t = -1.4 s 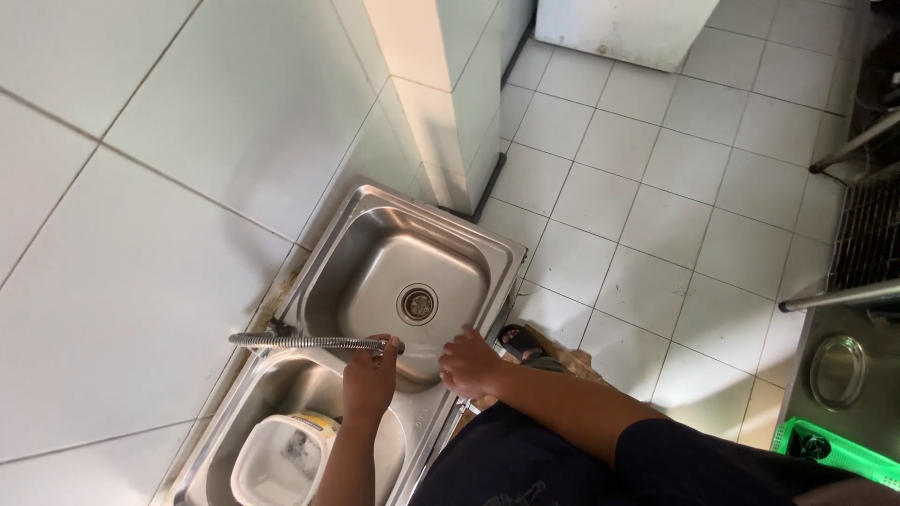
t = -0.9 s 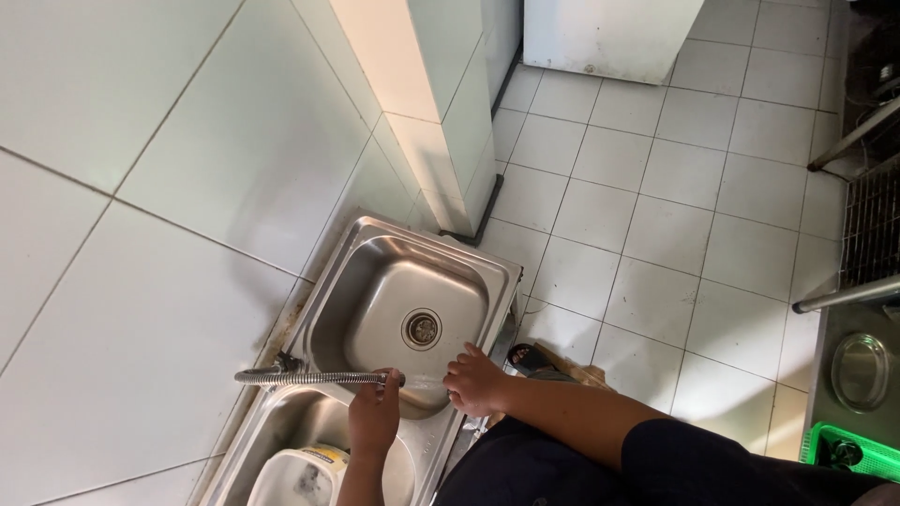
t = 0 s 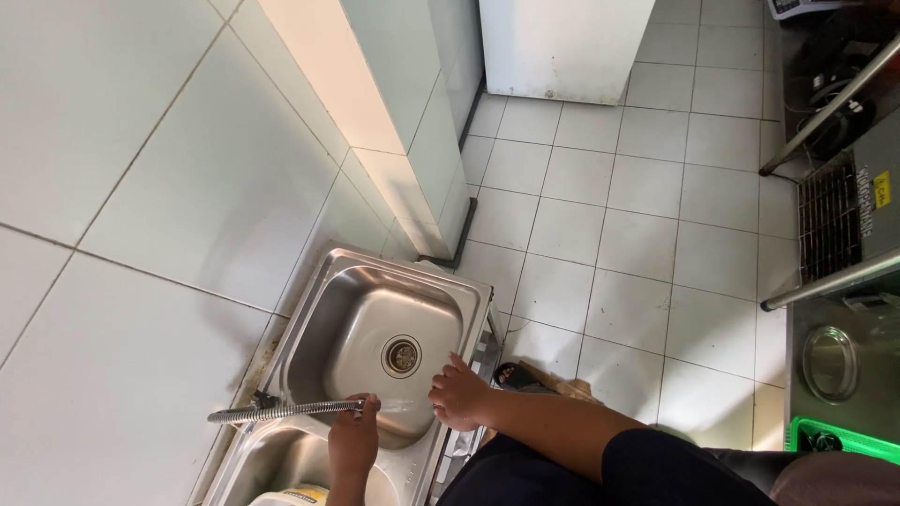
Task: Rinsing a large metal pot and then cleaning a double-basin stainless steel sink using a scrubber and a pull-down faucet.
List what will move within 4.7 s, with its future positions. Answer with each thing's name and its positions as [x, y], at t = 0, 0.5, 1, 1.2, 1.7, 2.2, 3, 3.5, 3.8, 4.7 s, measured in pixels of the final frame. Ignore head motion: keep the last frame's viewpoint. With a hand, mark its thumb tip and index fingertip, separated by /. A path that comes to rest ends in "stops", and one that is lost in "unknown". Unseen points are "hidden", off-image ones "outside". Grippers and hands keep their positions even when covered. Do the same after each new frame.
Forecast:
left hand: [370, 398]/[375, 404] [370, 400]/[377, 406] [372, 400]/[375, 405] [372, 401]/[377, 409] [372, 401]/[375, 406] [379, 417]/[379, 431] [289, 433]/[280, 438] [290, 438]/[279, 442] [374, 482]/[363, 473] outside/[384, 494]
right hand: [432, 413]/[430, 404] [431, 412]/[430, 403] [430, 413]/[430, 402] [431, 413]/[430, 402] [433, 412]/[432, 402] [432, 415]/[431, 403] [388, 418]/[401, 413] [412, 412]/[415, 409] [417, 402]/[428, 404] [413, 399]/[424, 398]

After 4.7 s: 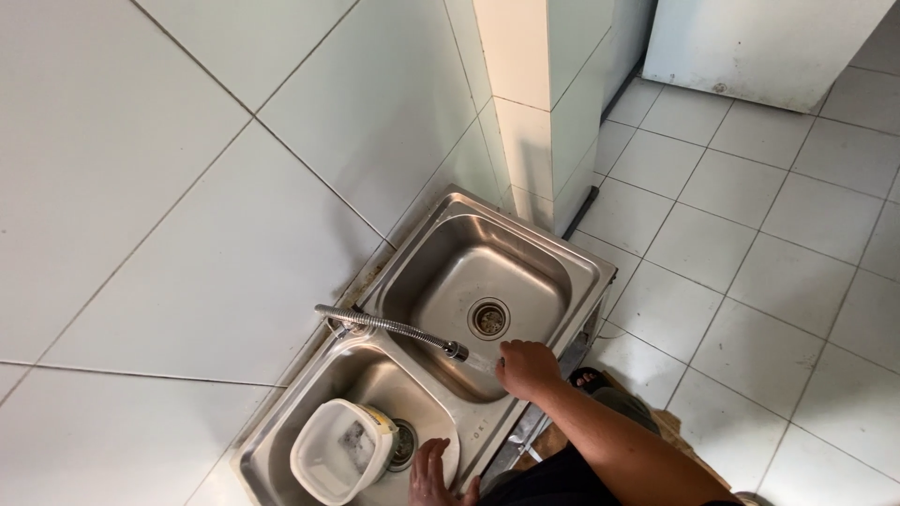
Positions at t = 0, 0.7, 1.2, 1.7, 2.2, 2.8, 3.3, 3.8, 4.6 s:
left hand: [476, 477]/[444, 443] [479, 479]/[448, 446] [479, 480]/[448, 446] [478, 479]/[447, 445] [478, 480]/[446, 445] [477, 479]/[445, 444] [477, 477]/[444, 445] [477, 479]/[445, 445] [497, 450]/[486, 455]

